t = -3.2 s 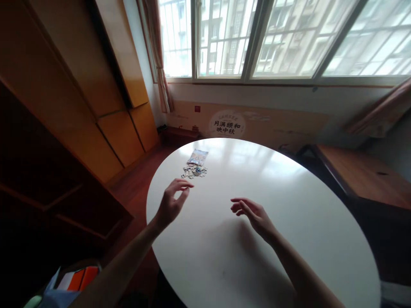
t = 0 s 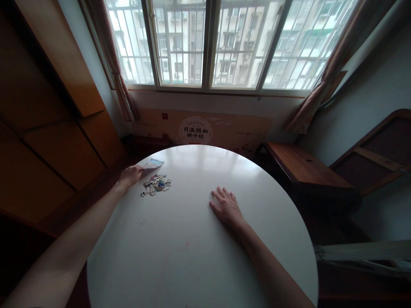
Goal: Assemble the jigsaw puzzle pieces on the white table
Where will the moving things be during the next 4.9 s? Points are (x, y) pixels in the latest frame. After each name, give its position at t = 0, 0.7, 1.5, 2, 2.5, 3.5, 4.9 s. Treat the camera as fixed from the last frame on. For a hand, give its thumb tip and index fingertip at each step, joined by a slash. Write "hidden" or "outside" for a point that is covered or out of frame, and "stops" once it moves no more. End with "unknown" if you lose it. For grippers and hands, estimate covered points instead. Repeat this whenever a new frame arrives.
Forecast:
blue puzzle packet: (150, 165) (144, 169) (144, 169) (144, 169) (145, 169) (156, 176) (156, 176)
pile of jigsaw pieces: (157, 185) (159, 184) (182, 183) (206, 196) (201, 196) (210, 194) (208, 197)
left hand: (144, 171)/(147, 169) (157, 198)/(149, 184) (188, 185)/(183, 176) (209, 194)/(207, 183) (150, 180)/(147, 175) (213, 200)/(210, 186) (201, 199)/(203, 196)

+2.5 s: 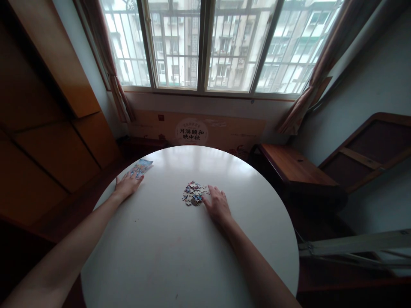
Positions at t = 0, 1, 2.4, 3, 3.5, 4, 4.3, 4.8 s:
blue puzzle packet: (139, 169) (150, 175) stops
pile of jigsaw pieces: (194, 194) (202, 192) (197, 192) stops
left hand: (144, 179)/(142, 174) (206, 198)/(204, 185) (193, 197)/(196, 194) (199, 200)/(198, 195) (198, 199)/(198, 196) (196, 197)/(197, 196) stops
right hand: (203, 197)/(208, 186) (210, 199)/(205, 186) (207, 196)/(204, 193) (199, 201)/(193, 193) (200, 200)/(195, 191) (202, 198)/(198, 196) (206, 196)/(204, 197) (199, 196)/(200, 197)

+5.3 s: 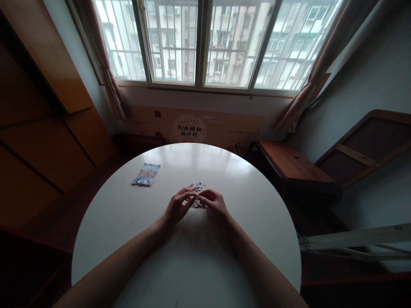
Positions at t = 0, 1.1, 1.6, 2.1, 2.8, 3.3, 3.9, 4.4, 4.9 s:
small jigsaw piece: (195, 196) (195, 197) (195, 197) (192, 193) (189, 190) (189, 189) (187, 188) (194, 195) (195, 197)
left hand: (195, 200)/(198, 197) (196, 200)/(196, 198) (195, 200)/(197, 198) (193, 194)/(192, 194) (191, 192)/(190, 192) (191, 191)/(189, 191) (188, 189)/(187, 188) (195, 197)/(196, 198) (196, 199)/(197, 199)
right hand: (199, 198)/(200, 197) (202, 197)/(203, 195) (203, 196)/(203, 195) (206, 193)/(206, 193) (206, 194)/(207, 189) (188, 208)/(193, 184) (200, 189)/(199, 183) (203, 194)/(201, 197) (202, 197)/(203, 196)

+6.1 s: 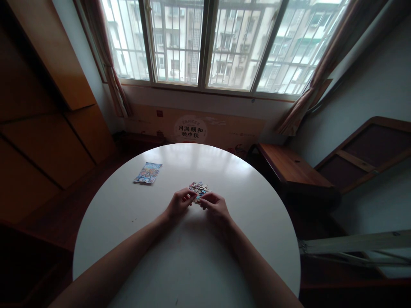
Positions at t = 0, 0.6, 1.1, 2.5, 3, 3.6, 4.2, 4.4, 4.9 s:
right hand: (200, 200)/(201, 200) (203, 197)/(204, 195) (203, 196)/(201, 193) stops

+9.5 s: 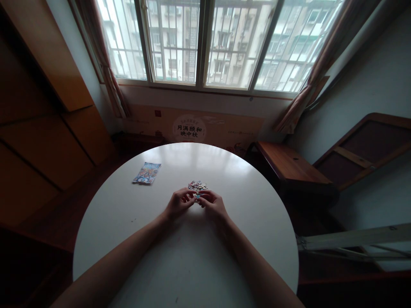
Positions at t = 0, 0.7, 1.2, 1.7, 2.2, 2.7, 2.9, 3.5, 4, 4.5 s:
small jigsaw piece: (195, 197) (194, 197) (194, 197) (194, 197) (180, 187) (180, 183) (179, 181) (178, 177) stops
small blue jigsaw piece: (198, 197) (197, 197) (198, 197) (198, 197) (199, 196) (198, 196) (199, 197) (199, 198) (198, 198) (206, 192)
left hand: (196, 198)/(197, 194) (196, 198)/(197, 194) (196, 198)/(197, 194) (196, 198)/(196, 194) (179, 189)/(180, 186) (182, 192)/(183, 192) (183, 192)/(183, 185) (185, 191)/(180, 179) (185, 191)/(179, 180) (189, 195)/(191, 189)
right hand: (199, 199)/(199, 194) (199, 199)/(199, 194) (199, 198)/(199, 194) (200, 198)/(200, 191) (200, 196)/(199, 193) (199, 197)/(198, 195) (199, 197)/(198, 196) (199, 197)/(197, 196) (199, 198)/(197, 197) (207, 194)/(205, 192)

